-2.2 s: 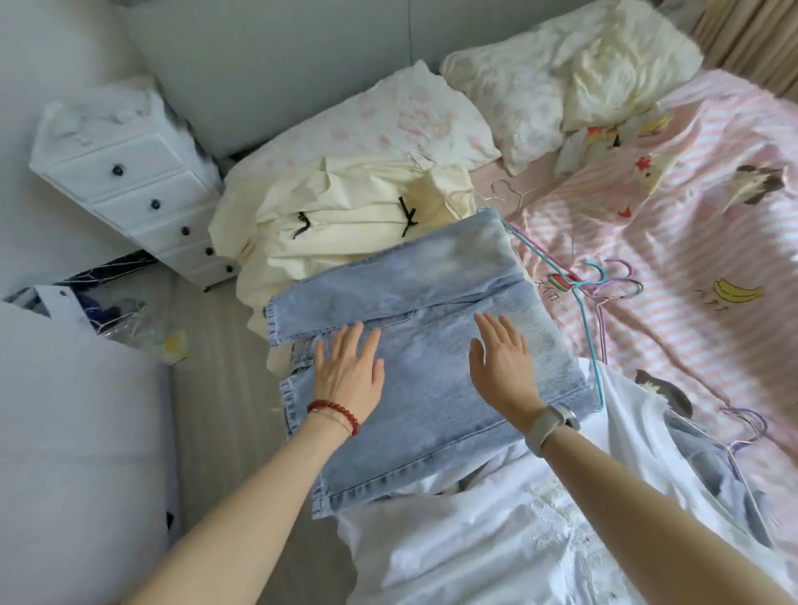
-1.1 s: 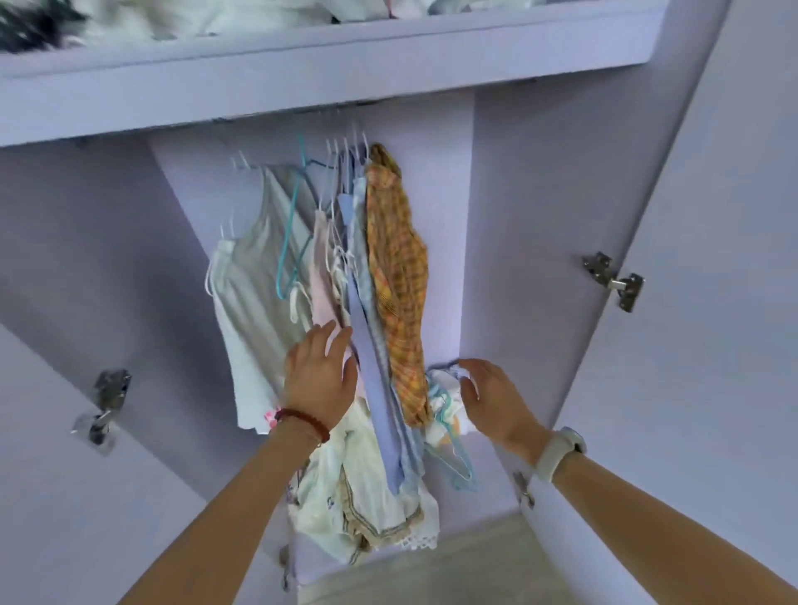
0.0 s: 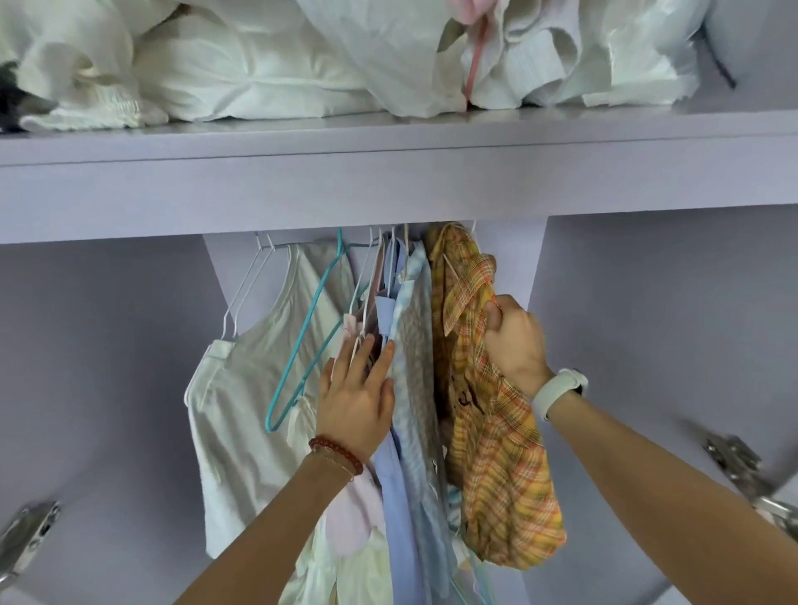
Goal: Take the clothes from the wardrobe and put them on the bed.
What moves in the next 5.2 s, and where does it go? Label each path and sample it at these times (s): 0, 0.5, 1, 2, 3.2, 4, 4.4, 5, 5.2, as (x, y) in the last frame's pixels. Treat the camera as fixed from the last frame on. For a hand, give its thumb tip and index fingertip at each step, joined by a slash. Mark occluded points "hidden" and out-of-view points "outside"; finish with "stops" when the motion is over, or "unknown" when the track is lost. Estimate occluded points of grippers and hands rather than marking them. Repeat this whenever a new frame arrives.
orange plaid shirt on hanger: (493, 418) (527, 508) outside hidden hidden hidden hidden hidden hidden
left hand: (387, 381)/(389, 353) (470, 421)/(469, 367) outside unknown
right hand: (496, 300)/(494, 308) (564, 482)/(591, 510) unknown

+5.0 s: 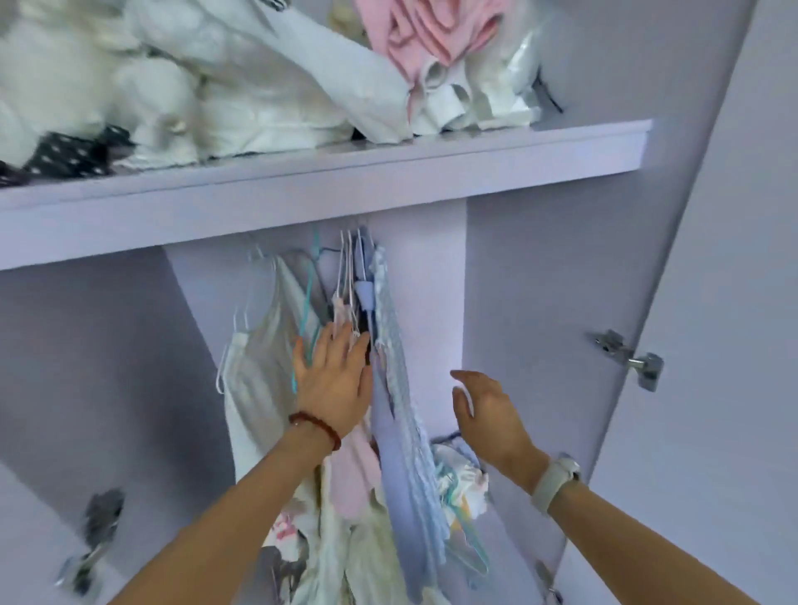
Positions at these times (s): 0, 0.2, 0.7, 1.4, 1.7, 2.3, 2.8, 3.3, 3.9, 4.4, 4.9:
light blue gingham dress on hanger: (409, 412) (409, 412) (410, 397) (481, 476) outside outside outside outside outside outside outside
left hand: (361, 367)/(361, 346) (354, 349)/(348, 314) (350, 343)/(347, 330) (441, 373)/(433, 336) (633, 513)/(612, 522) outside outside outside outside outside outside
right hand: (456, 391)/(451, 372) (397, 325)/(400, 322) (396, 292)/(399, 284) (529, 397)/(538, 407) outside unknown

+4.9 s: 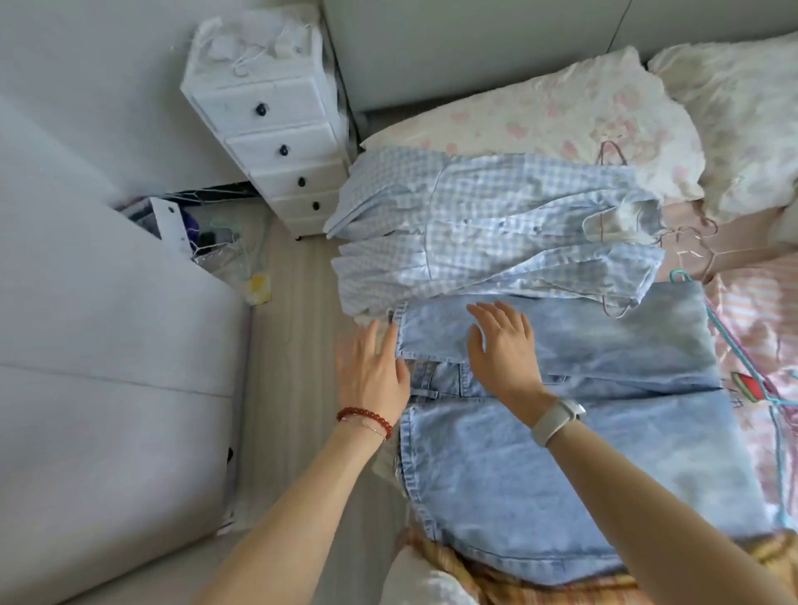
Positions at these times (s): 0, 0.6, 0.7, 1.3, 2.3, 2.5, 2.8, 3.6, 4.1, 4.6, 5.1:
left hand: (398, 355)/(393, 320) outside outside unknown
right hand: (474, 328)/(470, 305) outside outside unknown

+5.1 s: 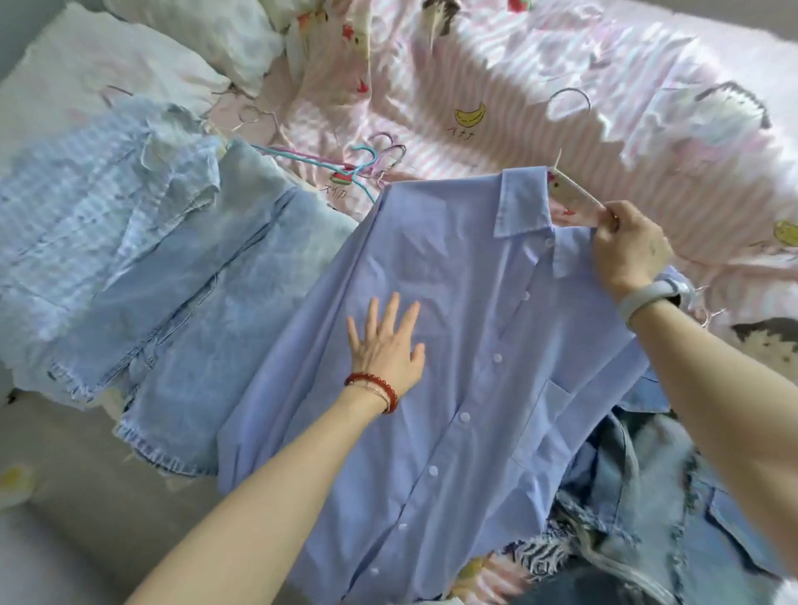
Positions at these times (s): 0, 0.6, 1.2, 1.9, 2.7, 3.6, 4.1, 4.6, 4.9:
periwinkle button-up shirt on hanger: (455, 374) (376, 315) stops
left hand: (417, 340)/(412, 298) (381, 338)/(385, 306) outside unknown
right hand: (607, 214)/(603, 207) (486, 285)/(493, 264) outside/(195, 580) unknown

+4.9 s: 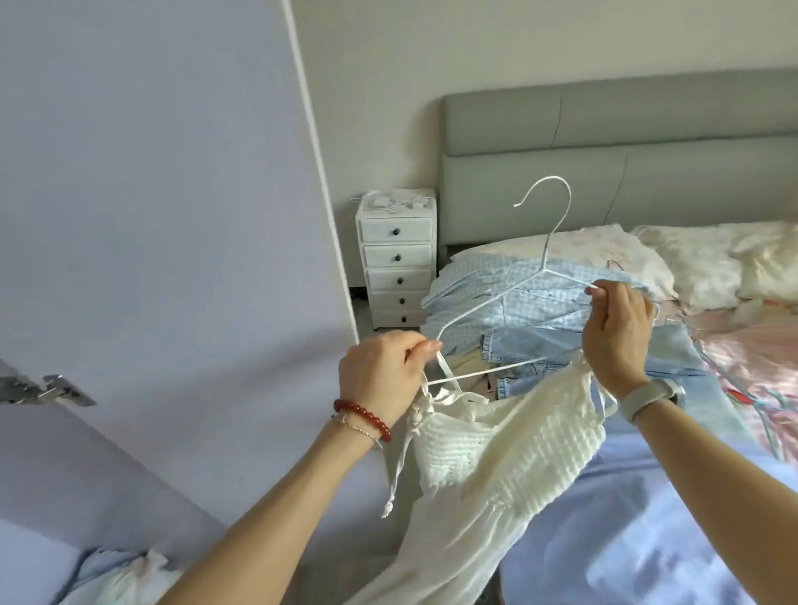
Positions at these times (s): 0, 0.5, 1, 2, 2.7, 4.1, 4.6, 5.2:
white smocked dress on hanger: (493, 480) (536, 371) (465, 240) (547, 274) (534, 289) stops
left hand: (434, 336)/(430, 354) (463, 203)/(461, 210) (470, 83)/(456, 47) (575, 261)/(573, 249) (542, 281)/(540, 267) outside unknown
right hand: (603, 288)/(592, 294) (604, 219)/(610, 239) (586, 90)/(577, 121) (651, 271)/(648, 273) (590, 286)/(599, 278) outside unknown

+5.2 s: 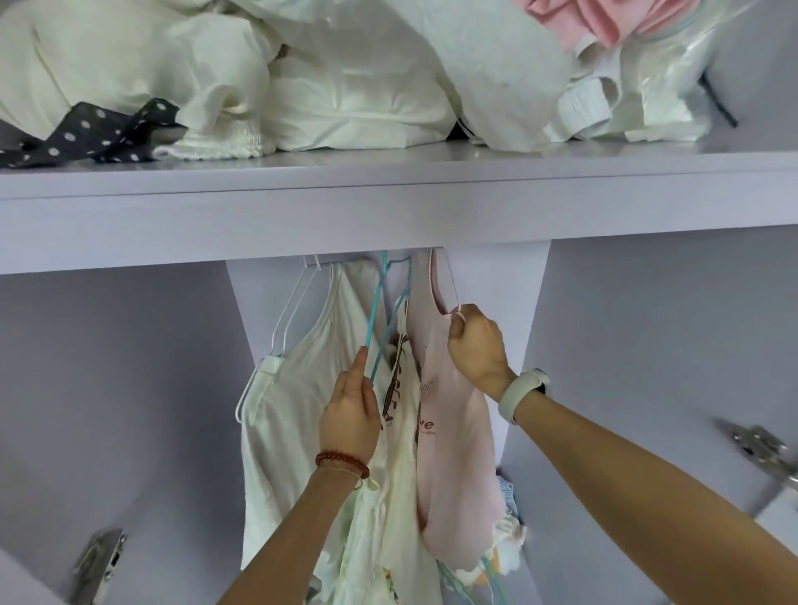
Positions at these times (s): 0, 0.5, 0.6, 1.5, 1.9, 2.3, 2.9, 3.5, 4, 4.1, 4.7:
pink printed T-shirt on hanger: (451, 430) (511, 518) (543, 589) outside hidden hidden hidden hidden hidden hidden hidden
left hand: (362, 380)/(360, 344) (458, 391)/(457, 349) (498, 424)/(496, 381) outside unknown
right hand: (461, 313)/(455, 318) (562, 453)/(577, 484) (610, 508)/(625, 538) unknown

